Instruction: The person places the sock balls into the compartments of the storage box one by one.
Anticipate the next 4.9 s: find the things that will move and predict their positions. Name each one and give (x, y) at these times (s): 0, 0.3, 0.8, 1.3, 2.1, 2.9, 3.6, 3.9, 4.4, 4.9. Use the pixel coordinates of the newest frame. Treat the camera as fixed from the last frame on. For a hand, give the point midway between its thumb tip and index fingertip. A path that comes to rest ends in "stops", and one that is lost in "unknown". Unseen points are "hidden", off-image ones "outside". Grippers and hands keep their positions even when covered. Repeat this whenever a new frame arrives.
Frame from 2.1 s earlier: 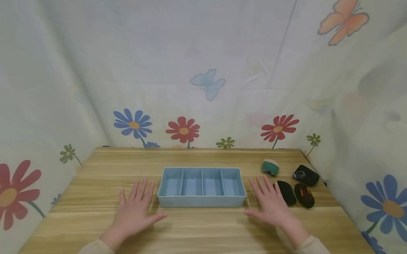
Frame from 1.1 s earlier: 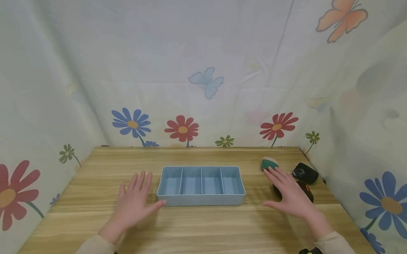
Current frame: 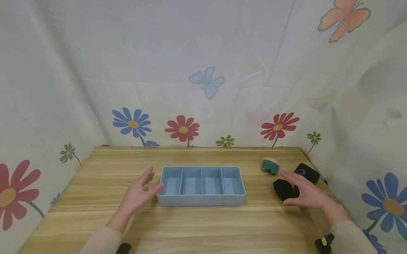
plain black sock ball: (285, 190) (285, 190) (285, 190) (283, 189) (278, 189) (265, 181) (253, 173) (249, 173) (238, 174) (232, 177)
right hand: (275, 185) (274, 185) (273, 187) (270, 188) (266, 188) (254, 180) (243, 172) (239, 172) (228, 173) (222, 176)

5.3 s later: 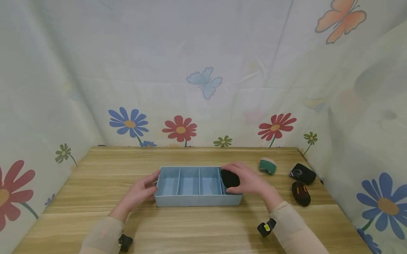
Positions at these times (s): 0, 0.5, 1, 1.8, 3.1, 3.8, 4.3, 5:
right hand: (220, 178) (219, 179) (218, 179) (223, 177) (249, 172) (266, 164) stops

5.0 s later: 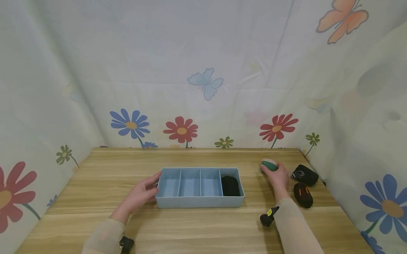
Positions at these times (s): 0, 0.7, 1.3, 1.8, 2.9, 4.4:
green and beige sock ball: (269, 166) (269, 166) (270, 167) (270, 169) (261, 169) (232, 171)
right hand: (265, 164) (266, 164) (266, 165) (267, 167) (257, 165) (228, 167)

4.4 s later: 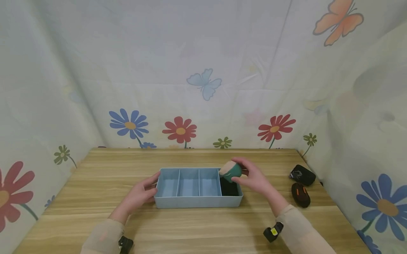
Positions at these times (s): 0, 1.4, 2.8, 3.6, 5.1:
green and beige sock ball: (231, 171) (212, 185) stops
right hand: (227, 167) (207, 181) (214, 179) (225, 184) (255, 186)

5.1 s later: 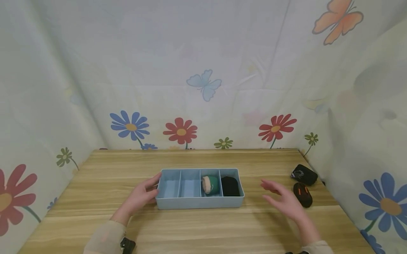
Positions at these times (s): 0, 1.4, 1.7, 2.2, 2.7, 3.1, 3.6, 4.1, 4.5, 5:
dark sock ball with orange marks: (303, 195) (303, 195) (303, 195) (303, 195) (303, 195) (302, 194) (298, 194) (295, 193) (290, 192) (281, 186)
right hand: (256, 186) (297, 186) (298, 187) (296, 188) (296, 189) (295, 190) (289, 191) (286, 191) (281, 190) (272, 184)

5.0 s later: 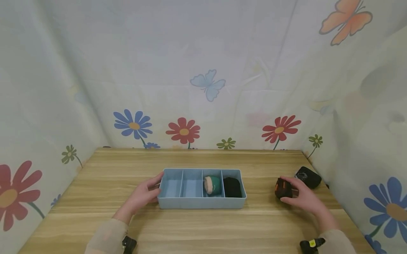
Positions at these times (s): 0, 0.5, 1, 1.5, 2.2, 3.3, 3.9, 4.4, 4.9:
dark sock ball with orange marks: (284, 188) (273, 180) (257, 174) (242, 174) (221, 177) (200, 180) (195, 181) (193, 183) (192, 188)
right hand: (275, 186) (264, 178) (249, 173) (234, 173) (214, 175) (194, 179) (188, 178) (187, 178) (194, 178)

